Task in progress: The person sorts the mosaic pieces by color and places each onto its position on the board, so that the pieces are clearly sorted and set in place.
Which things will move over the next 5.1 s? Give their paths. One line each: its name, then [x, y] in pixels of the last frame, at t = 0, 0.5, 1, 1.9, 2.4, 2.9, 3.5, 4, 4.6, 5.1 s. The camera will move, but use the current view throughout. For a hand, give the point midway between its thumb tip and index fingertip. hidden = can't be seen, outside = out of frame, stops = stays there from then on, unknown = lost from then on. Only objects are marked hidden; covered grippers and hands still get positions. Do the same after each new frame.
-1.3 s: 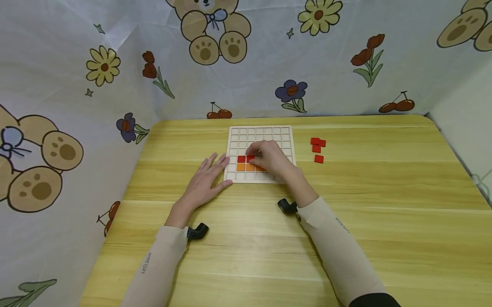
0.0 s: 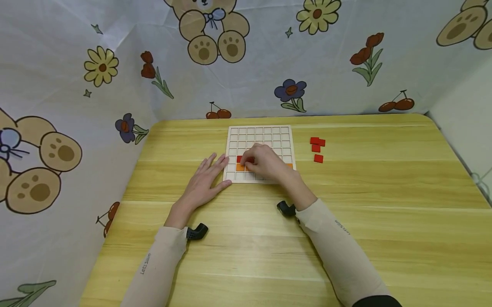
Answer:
red square tile: [314, 140] [314, 140] [314, 140] [315, 140] [305, 139] [280, 149] [259, 158] stops
right hand: [246, 164] [258, 156] [304, 142] [319, 140] [309, 139] [284, 148] [262, 157] [261, 157] [285, 148] [319, 143]

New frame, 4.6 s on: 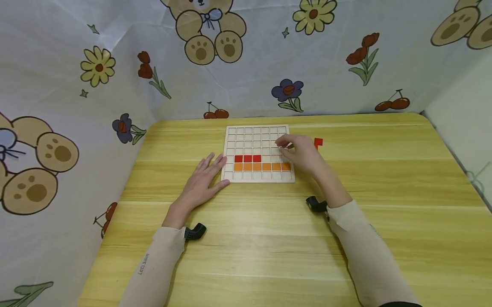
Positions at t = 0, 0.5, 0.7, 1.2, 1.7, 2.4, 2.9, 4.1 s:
red square tile: [316, 147] [316, 147] [313, 146] [312, 146] [293, 148] [267, 157] stops
right hand: [282, 148] [316, 143] [317, 146] [314, 145] [294, 148] [268, 157] [267, 157] [274, 150]

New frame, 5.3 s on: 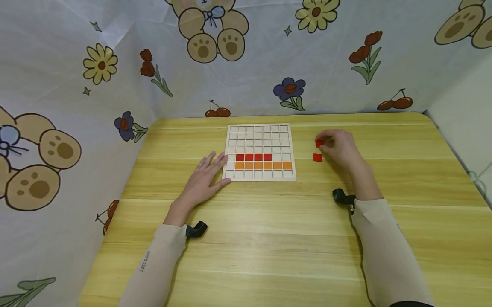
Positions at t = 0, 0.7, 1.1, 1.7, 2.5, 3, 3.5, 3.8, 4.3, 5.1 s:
red square tile: [319, 142] [302, 144] [283, 153] [276, 157] stops
red square tile: [317, 157] [317, 157] [317, 157] [317, 157] [317, 157] [317, 157] [318, 157] [315, 156] [301, 154] [289, 156]
right hand: [323, 143] [305, 145] [286, 153] [278, 157] [294, 148] [319, 150] [322, 157] [319, 157] [304, 155] [292, 156]

